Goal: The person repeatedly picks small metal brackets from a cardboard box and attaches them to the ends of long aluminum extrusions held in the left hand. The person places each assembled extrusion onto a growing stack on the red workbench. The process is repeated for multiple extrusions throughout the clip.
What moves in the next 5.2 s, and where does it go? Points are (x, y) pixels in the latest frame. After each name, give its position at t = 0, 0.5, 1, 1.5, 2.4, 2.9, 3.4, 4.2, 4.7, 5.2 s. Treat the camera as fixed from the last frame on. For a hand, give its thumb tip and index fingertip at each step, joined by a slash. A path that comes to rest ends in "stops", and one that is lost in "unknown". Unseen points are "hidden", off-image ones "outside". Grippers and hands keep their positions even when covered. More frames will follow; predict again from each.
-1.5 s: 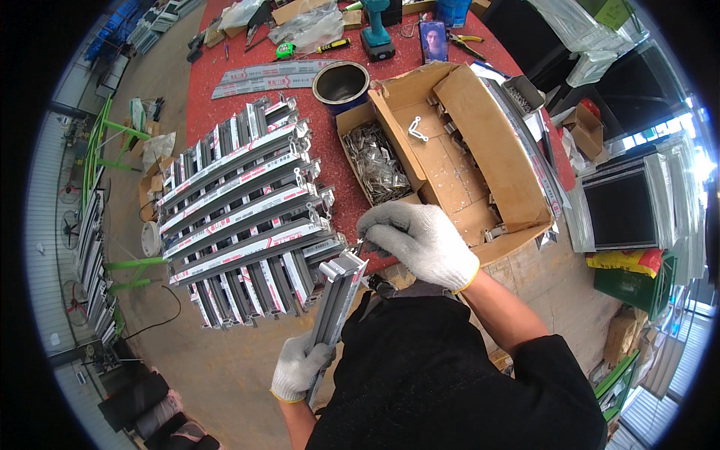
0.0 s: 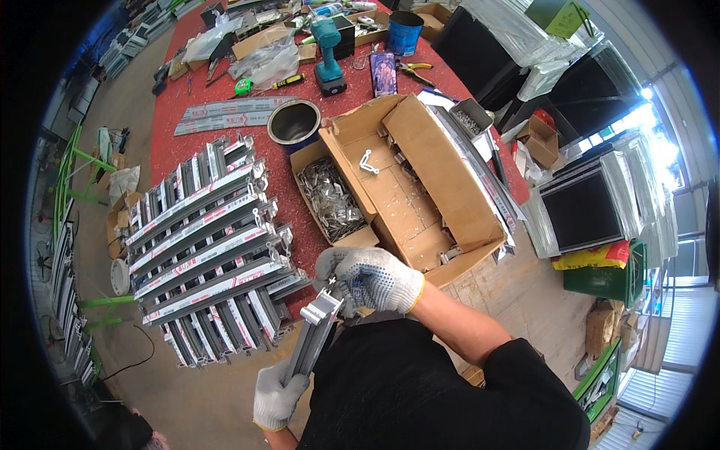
grey aluminum extrusion with printed film: (307, 349) (309, 341) (311, 348) (304, 334) (227, 323) (230, 316) (228, 318) stops
grey aluminum extrusion with printed film: (236, 107) (236, 107) (236, 107) (236, 107) (236, 107) (236, 107) (236, 107) (232, 109) (185, 76) (263, 315)
left hand: (303, 378)/(302, 375) (305, 375)/(299, 373) (309, 367)/(315, 375) (296, 367)/(282, 347) (215, 332)/(216, 319) (215, 328)/(216, 315) (212, 341)/(201, 318) (249, 376)/(235, 377) (200, 347)/(175, 333) (251, 345)/(241, 319)
right hand: (340, 270)/(322, 274) (338, 262)/(320, 265) (343, 284)/(325, 284) (327, 281)/(327, 288) (291, 298)/(297, 322) (284, 297)/(290, 320) (264, 240)/(268, 232) (257, 102)/(257, 101) (214, 70)/(214, 63) (296, 312)/(291, 298)

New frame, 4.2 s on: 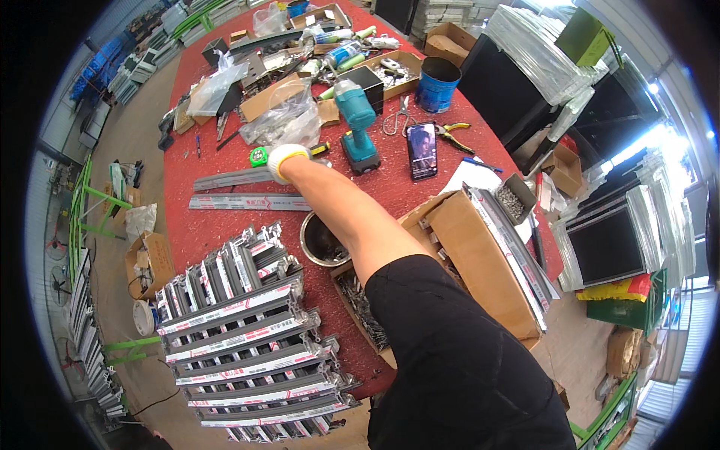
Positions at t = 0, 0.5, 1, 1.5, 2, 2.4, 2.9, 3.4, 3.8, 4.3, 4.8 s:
grey aluminum extrusion with printed film: (250, 177) (187, 185) (323, 424) (379, 438) (371, 406) (373, 400) (375, 398) (375, 400) (378, 394) (375, 394) (381, 436)
silver L-shaped corner bracket: (411, 266) (411, 266) (411, 266) (411, 266) (422, 267) (432, 269) (447, 315) (424, 344) (422, 344) hidden hidden
left hand: outside (262, 443)/(234, 431) (313, 443)/(301, 425) (365, 436)/(363, 431) (367, 426)/(376, 422) (368, 421)/(382, 415) (366, 415)/(380, 415) (368, 419)/(374, 417) (369, 417)/(375, 417) (374, 417)/(377, 412) (392, 436)/(374, 423)
right hand: (277, 170)/(277, 166) (223, 185)/(221, 171) (356, 428)/(352, 420) (407, 425)/(390, 411) (398, 254)/(395, 249) (429, 270)/(426, 255) (454, 309)/(433, 298) (438, 340)/(433, 325) (431, 340)/(424, 332) (416, 362)/(411, 344) (402, 378)/(399, 375)

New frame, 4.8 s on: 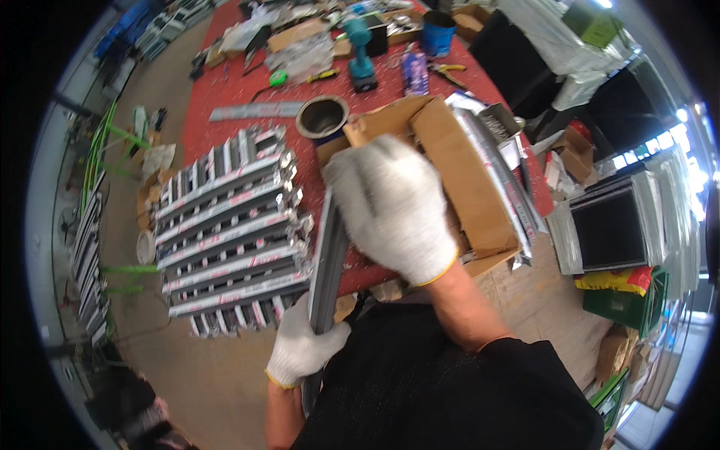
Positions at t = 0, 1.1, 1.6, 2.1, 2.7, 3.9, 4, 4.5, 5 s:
grey aluminum extrusion with printed film: (323, 295) (291, 302) (294, 310) (297, 301) (314, 299) (329, 299) (329, 299) (324, 295) (331, 294)
silver L-shaped corner bracket: hidden (300, 226) (293, 233) (301, 227) (340, 223) (379, 238) (381, 239) (375, 235) (387, 237)
small metal spring clip: hidden hidden hidden hidden (386, 203) (367, 199) (367, 198) (359, 206) hidden
left hand: (342, 325)/(328, 308) (312, 327)/(297, 311) (317, 330)/(302, 317) (319, 325)/(302, 309) (332, 320)/(315, 301) (334, 323)/(308, 304) (334, 323)/(309, 303) (324, 319)/(304, 298) (330, 319)/(308, 296)
right hand: (342, 175)/(341, 171) (403, 240)/(397, 227) (351, 197)/(351, 197) (357, 205)/(357, 199) (381, 216)/(382, 203) (376, 201)/(376, 193) (375, 203)/(378, 191) (372, 213)/(367, 202) (388, 193)/(373, 197)

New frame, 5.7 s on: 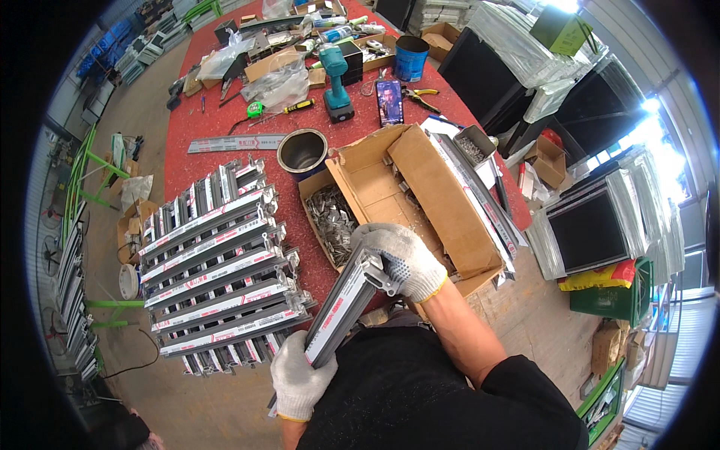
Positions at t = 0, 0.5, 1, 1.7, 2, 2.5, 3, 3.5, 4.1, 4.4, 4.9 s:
grey aluminum extrusion with printed film: (328, 330) (300, 337) (278, 351) (287, 355) (291, 355) (292, 350) (299, 351) (313, 347) (323, 343) (324, 341) (318, 331)
silver L-shaped corner bracket: (379, 277) (332, 268) (292, 278) (300, 285) (303, 285) (306, 280) (320, 283) (346, 282) (371, 285) (375, 285) (368, 263)
left hand: (329, 353)/(306, 333) (310, 358)/(287, 344) (291, 367)/(273, 355) (300, 370)/(279, 356) (305, 370)/(285, 356) (306, 363)/(284, 351) (315, 366)/(294, 352) (322, 367)/(300, 349) (326, 365)/(301, 345) (327, 364)/(302, 343) (324, 357)/(300, 342)
right hand: (361, 255)/(354, 245) (365, 291)/(360, 281) (342, 301)/(344, 297) (340, 294)/(343, 290) (339, 299)/(340, 294) (352, 319)/(353, 312) (355, 321)/(355, 315) (371, 265)/(364, 251) (362, 256)/(364, 246) (368, 253)/(366, 244) (375, 230)/(358, 227)

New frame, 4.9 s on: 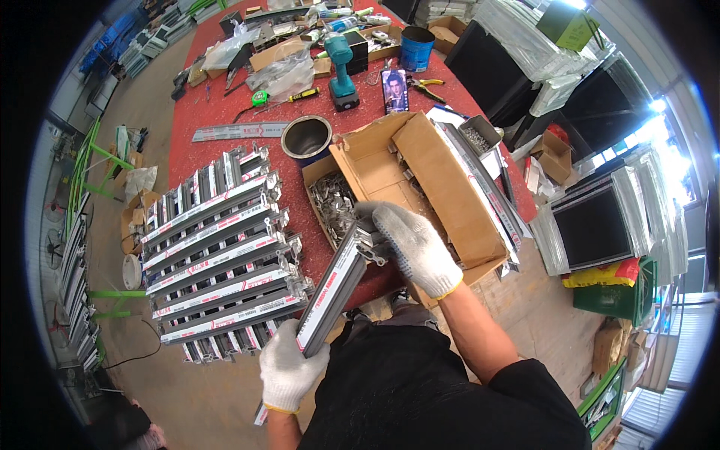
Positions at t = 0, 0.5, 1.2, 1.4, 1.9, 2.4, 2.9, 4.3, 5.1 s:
grey aluminum extrusion with printed film: (318, 318) (193, 256) (236, 305) (281, 315) (335, 333) (333, 315) (330, 313) (333, 320) (338, 318)
silver L-shaped corner bracket: (370, 250) (162, 94) (97, 285) (139, 325) (226, 406) (272, 423) (285, 430) (290, 432) (291, 441)
silver L-shaped corner bracket: hidden hidden hidden hidden hidden hidden hidden (407, 210) (376, 216)
left hand: (324, 345)/(300, 330) (205, 232)/(208, 245) (227, 310)/(209, 296) (265, 366)/(253, 341) (341, 343)/(326, 327) (328, 332)/(323, 327) (328, 332)/(325, 327) (333, 333)/(327, 329) (337, 337)/(327, 333)
right hand: (377, 214)/(361, 212) (353, 236)/(347, 221) (326, 317)/(309, 296) (348, 312)/(337, 298) (378, 316)/(359, 310) (442, 244)/(442, 244) (431, 269)/(435, 259) (399, 206)/(388, 205) (373, 218)/(375, 201)

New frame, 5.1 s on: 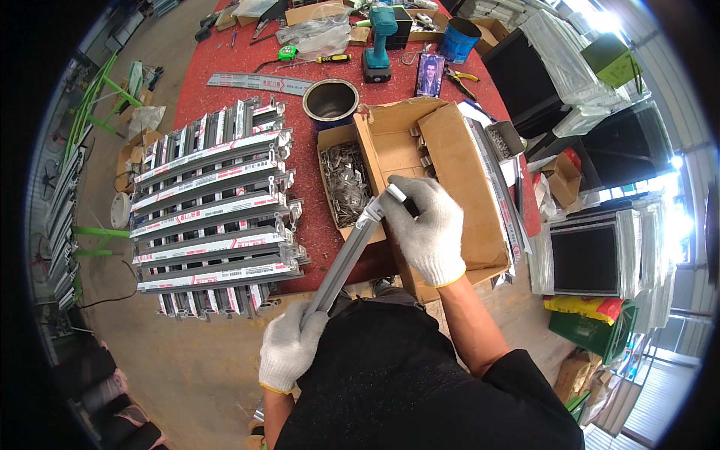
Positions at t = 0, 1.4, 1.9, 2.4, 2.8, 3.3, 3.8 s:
grey aluminum extrusion with printed film: (326, 295) (287, 290) (267, 299) stops
silver L-shaped corner bracket: (390, 197) (326, 193) (277, 201) stops
left hand: (323, 315)/(312, 308) (284, 307)/(277, 305) (263, 314)/(267, 323) (269, 321)/(268, 316) stops
right hand: (388, 199)/(393, 182) (391, 194)/(388, 177) (353, 210)/(340, 198) (379, 198)/(380, 196) (376, 196)/(376, 194) (350, 187)/(355, 183) (341, 179)/(338, 176)

